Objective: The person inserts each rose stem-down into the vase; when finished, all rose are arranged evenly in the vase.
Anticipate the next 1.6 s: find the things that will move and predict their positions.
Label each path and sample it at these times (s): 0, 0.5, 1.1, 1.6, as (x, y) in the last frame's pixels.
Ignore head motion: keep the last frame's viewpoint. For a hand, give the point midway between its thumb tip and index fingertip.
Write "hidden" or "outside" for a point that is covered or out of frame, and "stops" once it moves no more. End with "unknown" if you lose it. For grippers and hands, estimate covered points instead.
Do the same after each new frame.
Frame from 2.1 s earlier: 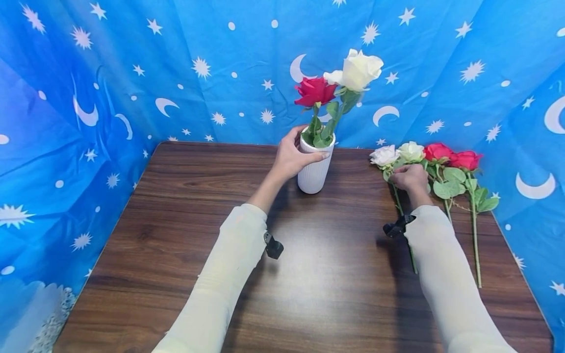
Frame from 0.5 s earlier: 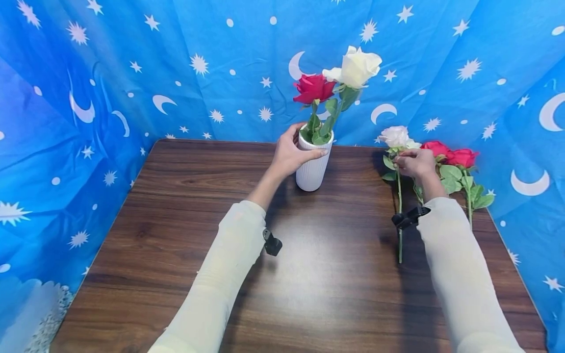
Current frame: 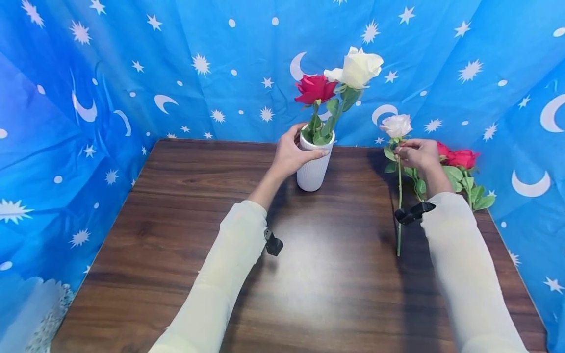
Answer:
pale pink rose: (398, 160) (404, 147) (415, 130) (425, 104)
right hand: (398, 148) (407, 133) (421, 111) (432, 88)

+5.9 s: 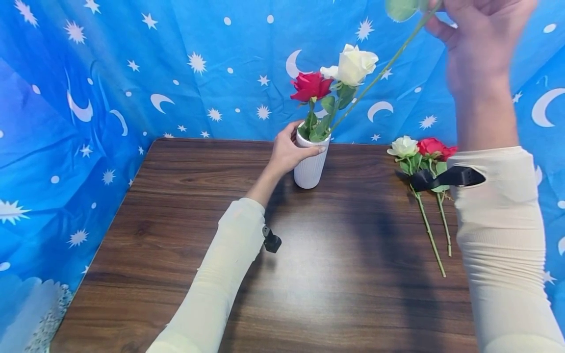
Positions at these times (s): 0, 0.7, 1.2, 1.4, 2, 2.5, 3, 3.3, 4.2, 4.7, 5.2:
pale pink rose: (418, 27) (392, 45) (379, 56) (375, 62) (366, 73) (359, 84) (352, 93) (348, 98) (343, 103) stops
right hand: outside (412, 6) (394, 24) (389, 34) (376, 53) (368, 69) (361, 80) (358, 88) (346, 106) stops

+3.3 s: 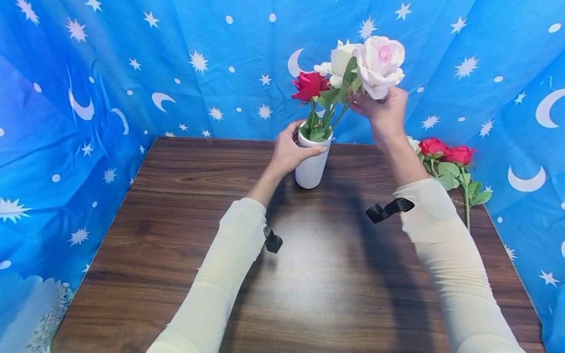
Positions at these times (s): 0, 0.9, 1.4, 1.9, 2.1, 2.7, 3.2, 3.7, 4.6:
right hand: (359, 87) (347, 105) (346, 105) (346, 105) (347, 104) (354, 114) (372, 123) (411, 132) (439, 144)

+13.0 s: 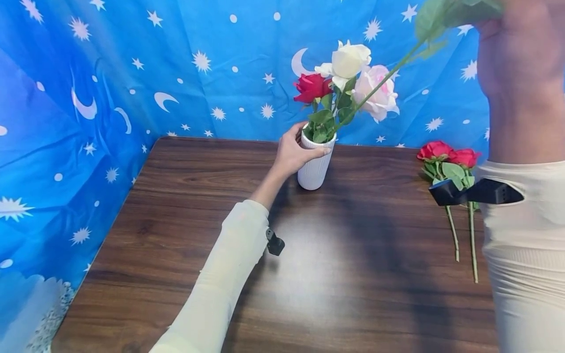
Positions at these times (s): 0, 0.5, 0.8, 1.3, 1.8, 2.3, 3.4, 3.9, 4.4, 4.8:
cream white rose: hidden hidden hidden (366, 81) (364, 84) (361, 82) (350, 96) (344, 102) stops

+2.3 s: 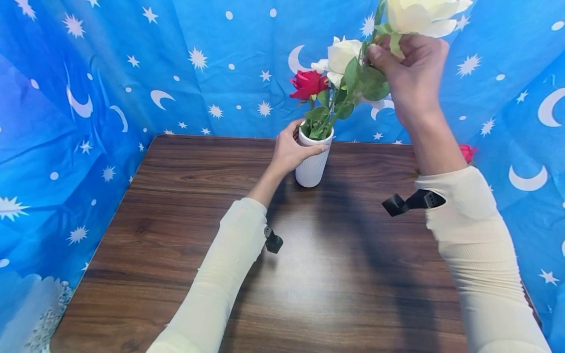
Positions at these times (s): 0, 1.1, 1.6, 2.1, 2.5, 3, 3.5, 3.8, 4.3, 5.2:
cream white rose: (358, 78) (347, 92) (341, 98) (340, 98) (341, 95) stops
right hand: (377, 50) (355, 72) (349, 96) (350, 92) (355, 97) (412, 108) (459, 138) (455, 159) (448, 179) unknown

